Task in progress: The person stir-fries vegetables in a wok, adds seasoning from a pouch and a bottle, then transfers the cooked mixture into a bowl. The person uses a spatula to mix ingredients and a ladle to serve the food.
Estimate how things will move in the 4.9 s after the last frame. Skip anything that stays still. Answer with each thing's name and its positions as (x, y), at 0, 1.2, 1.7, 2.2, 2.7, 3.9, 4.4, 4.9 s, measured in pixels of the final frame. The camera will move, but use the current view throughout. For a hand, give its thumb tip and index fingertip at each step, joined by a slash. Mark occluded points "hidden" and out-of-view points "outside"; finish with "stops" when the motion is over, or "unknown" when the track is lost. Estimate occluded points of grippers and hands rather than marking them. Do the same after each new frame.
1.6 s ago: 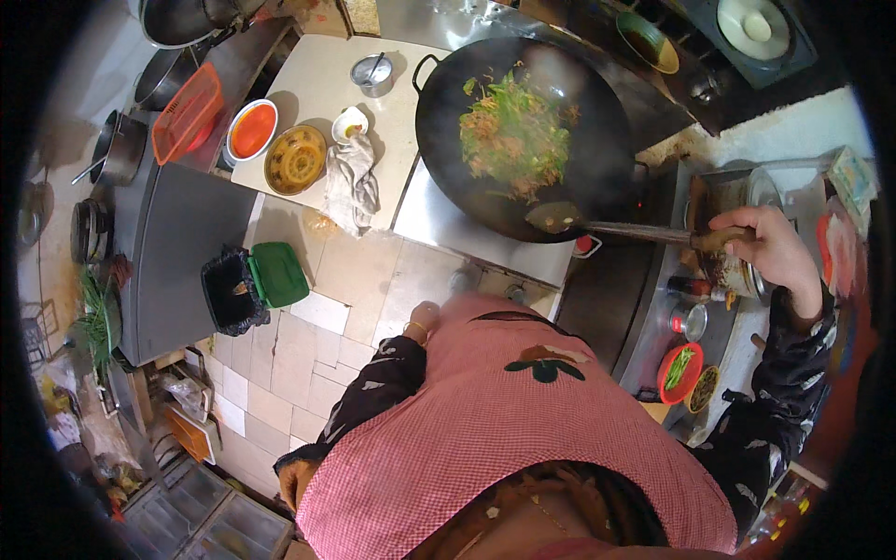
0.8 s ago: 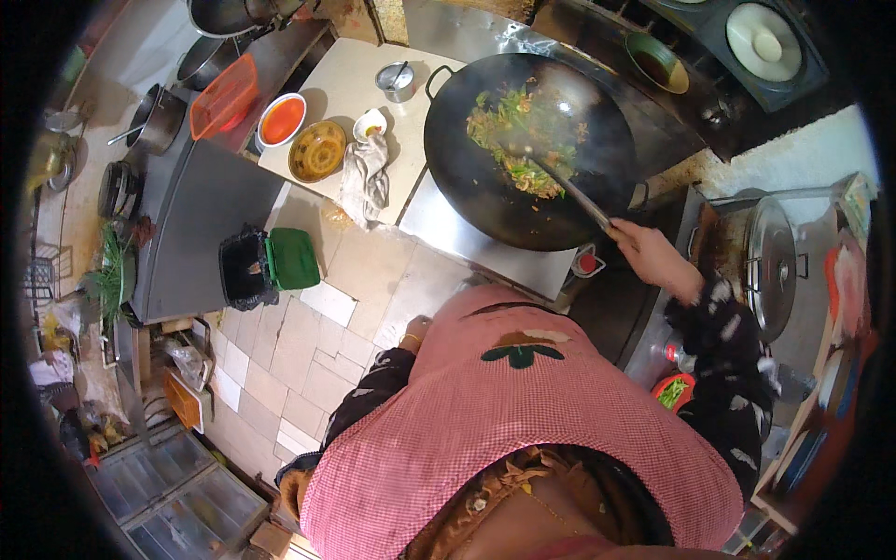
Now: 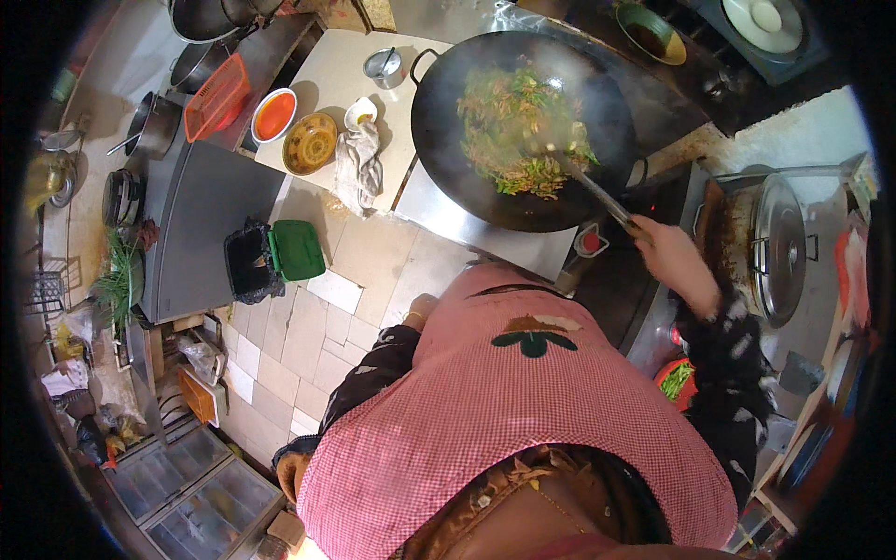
long metal spatula with wooden handle: (594, 189) (626, 182) (584, 97) (655, 142) (622, 113) (565, 123) (553, 190) (536, 233)
left hand: (440, 302)/(438, 305) (437, 315)/(434, 317) (436, 309)/(433, 306) (435, 303)/(433, 304) (434, 303)/(432, 304) (436, 305)/(434, 306) (423, 331)/(421, 332) (419, 287)/(417, 280)
right hand: (641, 244)/(634, 217) (699, 171)/(683, 156) (658, 99)/(645, 95) (719, 153)/(707, 132) (694, 129)/(678, 114) (627, 138)/(615, 131) (581, 298)/(563, 292) (510, 296)/(499, 276)

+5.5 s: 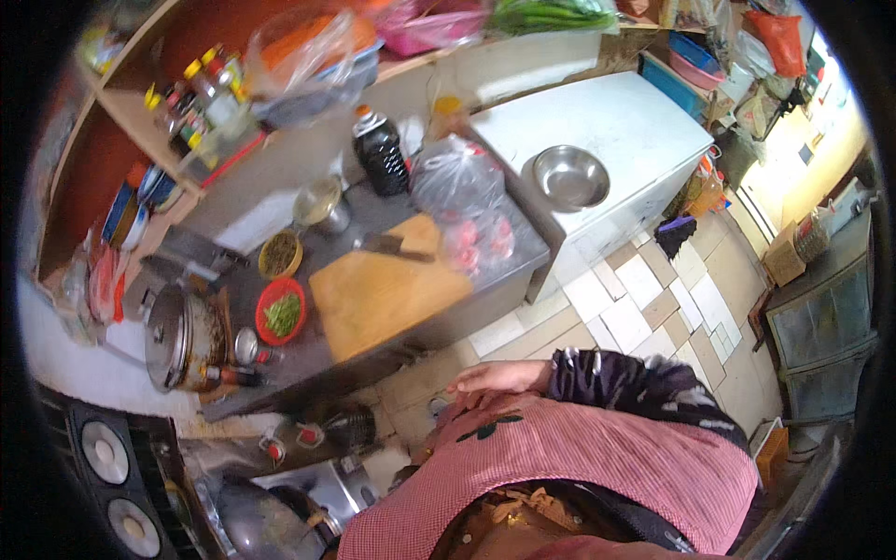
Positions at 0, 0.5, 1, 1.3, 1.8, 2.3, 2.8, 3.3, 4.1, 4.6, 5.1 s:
translucent plastic sauce jug: hidden hidden outside outside outside (619, 12) (587, 130) (501, 346) (378, 380) (362, 357) (379, 351)
red screw cap: hidden hidden outside outside outside outside (576, 95) (483, 301) (329, 357) (303, 322) (311, 308)
left hand: (440, 419)/(447, 422) (471, 278)/(476, 278) (504, 235)/(505, 234) (548, 238)/(546, 240) (560, 260)/(556, 261) (617, 95)/(602, 73) (596, 153)/(567, 156) (517, 306)/(493, 326) (412, 367)/(405, 383) (397, 354)/(381, 372) (411, 349)/(400, 368)
right hand: (460, 393)/(449, 391) (539, 244)/(526, 251) (620, 69)/(614, 70) (572, 10)/(564, 8) outside outside (643, 139)/(611, 134) (473, 281)/(458, 264) (383, 336)/(357, 346) (369, 328)/(345, 331) (369, 313)/(352, 327)

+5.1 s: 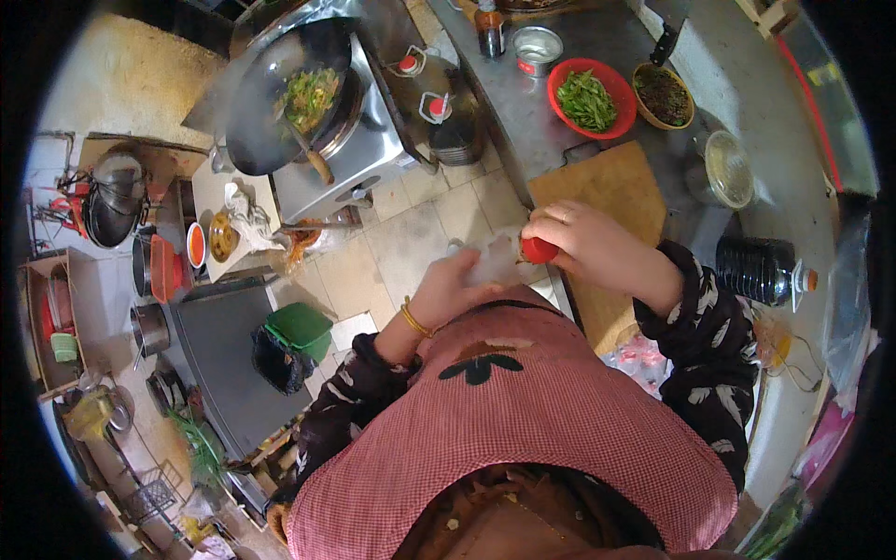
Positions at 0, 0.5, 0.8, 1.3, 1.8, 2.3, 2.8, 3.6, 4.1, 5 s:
long metal spatula with wooden handle: (304, 144) (304, 144) (304, 144) (304, 107) (293, 90) (301, 89) (308, 95) (306, 97) (312, 100) (317, 93)
translucent plastic sauce jug: (496, 263) (396, 254) (307, 253) (270, 190) (269, 171) (262, 163) (261, 164) (264, 173) stops
red screw cap: (538, 246) (605, 209) hidden hidden hidden hidden hidden hidden hidden hidden
left hand: (500, 290)/(479, 267) (408, 276)/(390, 263) (327, 270)/(307, 268) (288, 198)/(277, 207) (285, 170)/(271, 178) (277, 157)/(260, 166) (277, 161)/(260, 169) (277, 170)/(262, 177) (280, 174)/(264, 179) (283, 177)/(265, 181)
right hand: (545, 257)/(527, 232) (601, 212)/(605, 185) (451, 183)/(447, 154) (402, 157)/(397, 134) (407, 152)/(400, 156) (392, 150)/(388, 158) (396, 160)/(393, 166) (399, 165)/(394, 164) (407, 168)/(402, 170) (414, 161)/(408, 165)

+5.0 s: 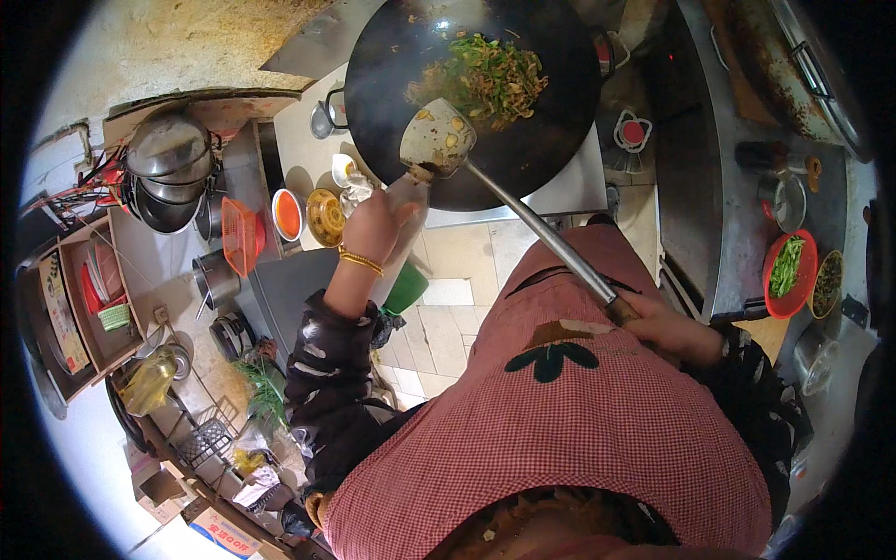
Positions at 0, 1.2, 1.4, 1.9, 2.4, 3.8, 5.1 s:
long metal spatula with wooden handle: (532, 223) (546, 113) (535, 120) (335, 142) stops
translucent plastic sauce jug: (398, 217) (393, 238) (415, 236) (555, 227) (590, 286) (558, 545) outside
red screw cap: hidden hidden hidden (748, 334) (747, 299) (570, 539) hidden
left hand: (413, 212)/(385, 206) (384, 249)/(372, 242) (390, 290)/(378, 260) (545, 327)/(537, 252) (591, 336)/(594, 309) (569, 520)/(586, 514) unknown
right hand: (613, 331)/(596, 301) (606, 196)/(606, 167) (590, 192)/(594, 167) (708, 318)/(719, 314) (743, 301)/(749, 297) (565, 542)/(570, 544) outside

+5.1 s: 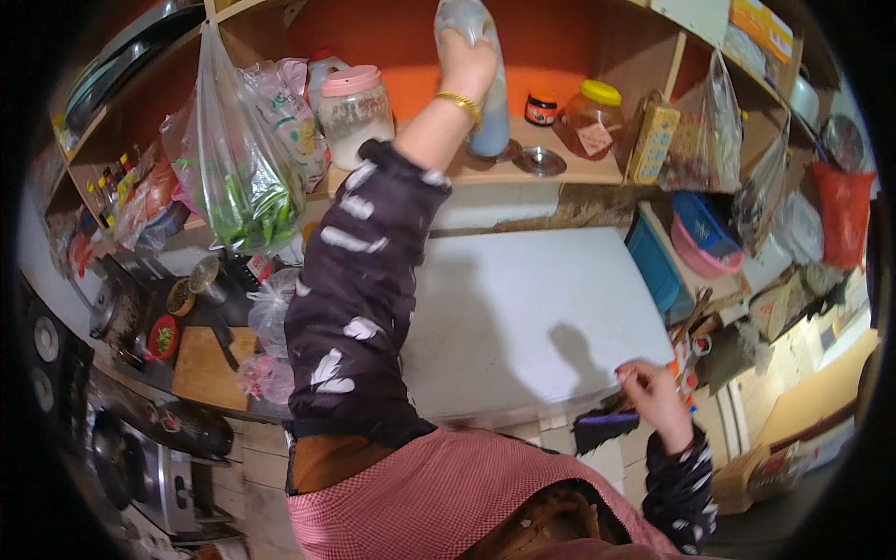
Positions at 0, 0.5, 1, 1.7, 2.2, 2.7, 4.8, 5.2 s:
translucent plastic sauce jug: (473, 77) (435, 88) (373, 110) hidden hidden hidden hidden hidden
steel seasoning cup with red label: (172, 292) (172, 292) (172, 292) (172, 292) (172, 292) (150, 388) (89, 470) (101, 427)
small metal seasoning spoon: hidden hidden hidden hidden (140, 371) (154, 389) (125, 452) (132, 431)
left hand: (485, 38)/(470, 37) (486, 105)/(472, 90) (404, 483)/(404, 468) (172, 483)/(184, 501) (138, 389)/(141, 394) (137, 394)/(135, 396) (102, 485)/(101, 487) (113, 449)/(113, 451)
right hand: (624, 377)/(621, 377) (620, 395)/(616, 389) (418, 438)/(409, 438) (190, 472)/(191, 474) (158, 411)/(158, 412) (132, 381)/(130, 378) (99, 435)/(100, 437) (103, 421)/(107, 416)

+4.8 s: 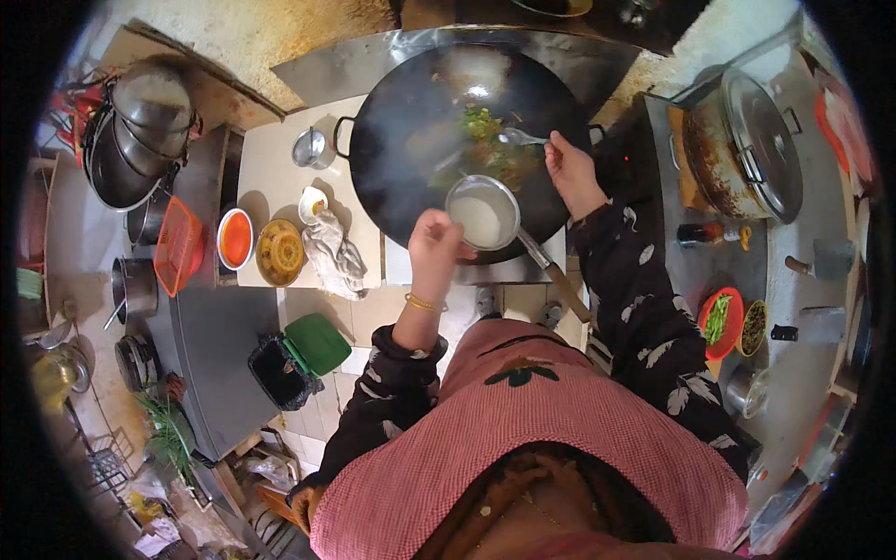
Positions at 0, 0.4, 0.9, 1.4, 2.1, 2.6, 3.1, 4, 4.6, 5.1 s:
long metal spatula with wooden handle: (533, 249) (533, 249) (533, 249) (532, 237) (586, 191) (585, 183) (545, 110) (535, 136) (511, 136) (543, 144)
steel seasoning cup with red label: (482, 213) (615, 243) (694, 274) (704, 271) stops
small metal seasoning spoon: (525, 139) (605, 243) hidden hidden hidden hidden hidden hidden hidden hidden
left hand: (457, 224)/(448, 225) (571, 244)/(565, 244) (670, 288)/(666, 285) (515, 306)/(516, 299) (487, 290)/(486, 285) (478, 291)/(478, 287) (472, 299)/(473, 295) (490, 292)/(490, 286) (483, 299)/(483, 290) (496, 304)/(492, 293)
right hand: (558, 130)/(556, 135) (635, 248)/(643, 249) (704, 303)/(718, 289) (566, 270)/(551, 275) (686, 202)/(675, 174) (685, 173)/(665, 153) (634, 84)/(614, 82) (605, 129)/(593, 118) (599, 101)/(587, 97) (618, 135)/(596, 119)

